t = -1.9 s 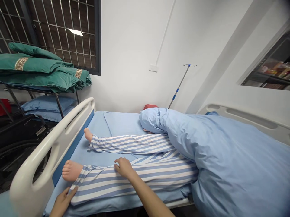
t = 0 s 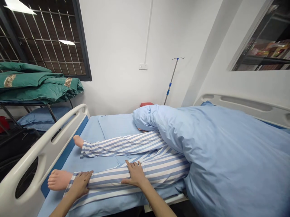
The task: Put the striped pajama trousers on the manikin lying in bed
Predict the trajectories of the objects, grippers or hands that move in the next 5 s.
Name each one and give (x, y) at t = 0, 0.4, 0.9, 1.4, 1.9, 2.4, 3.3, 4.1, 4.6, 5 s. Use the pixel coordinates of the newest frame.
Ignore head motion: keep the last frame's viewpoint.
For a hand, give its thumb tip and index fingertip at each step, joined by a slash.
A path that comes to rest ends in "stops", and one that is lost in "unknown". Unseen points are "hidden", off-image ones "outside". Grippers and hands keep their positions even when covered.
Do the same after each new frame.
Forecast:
blue and white striped pajama trousers: (134, 166) (135, 166) (135, 168) (140, 165) (143, 165) (138, 165) (135, 166) stops
left hand: (85, 187)/(95, 172) (84, 187)/(92, 174) (95, 186)/(101, 172) (95, 186)/(99, 173) (95, 187)/(98, 173) (94, 186)/(98, 173) stops
right hand: (122, 184)/(127, 161) (124, 185)/(128, 165) (124, 185)/(128, 165) (123, 184)/(129, 164) (124, 184)/(128, 165) (124, 185)/(128, 165) (131, 181)/(133, 166) (130, 190)/(133, 166) (135, 184)/(133, 168) (135, 183)/(133, 168)

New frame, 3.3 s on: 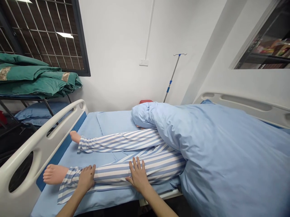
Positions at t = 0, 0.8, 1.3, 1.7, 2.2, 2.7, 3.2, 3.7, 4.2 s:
right hand: (127, 176)/(129, 162) (126, 185)/(129, 162) (131, 179)/(129, 164) (130, 178)/(129, 163) (130, 179)/(130, 164) (129, 174)/(127, 162) (131, 180)/(128, 162) stops

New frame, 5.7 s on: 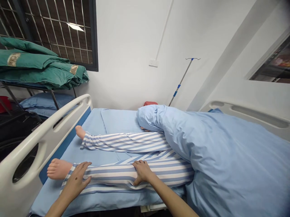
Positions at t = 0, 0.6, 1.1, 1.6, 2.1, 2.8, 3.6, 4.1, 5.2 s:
left hand: (88, 175)/(91, 164) (77, 186)/(87, 168) (99, 170)/(102, 167) (98, 171)/(100, 168) (96, 171)/(98, 167) (94, 163)/(94, 165) (88, 164)/(91, 165) (90, 164)/(92, 165) (91, 163)/(92, 165)
right hand: (135, 187)/(132, 166) (135, 186)/(132, 166) (135, 187)/(132, 166) (134, 187)/(132, 163) (98, 164)/(95, 164) (99, 164)/(98, 168) stops

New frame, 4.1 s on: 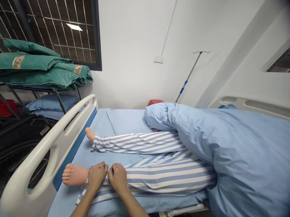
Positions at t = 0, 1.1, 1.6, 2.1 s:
blue and white striped pajama trousers: (150, 166) (151, 165) (146, 160) (149, 159)
right hand: (113, 169)/(112, 172) (112, 168)/(111, 171) (89, 144)/(93, 132) (97, 158)/(98, 149)

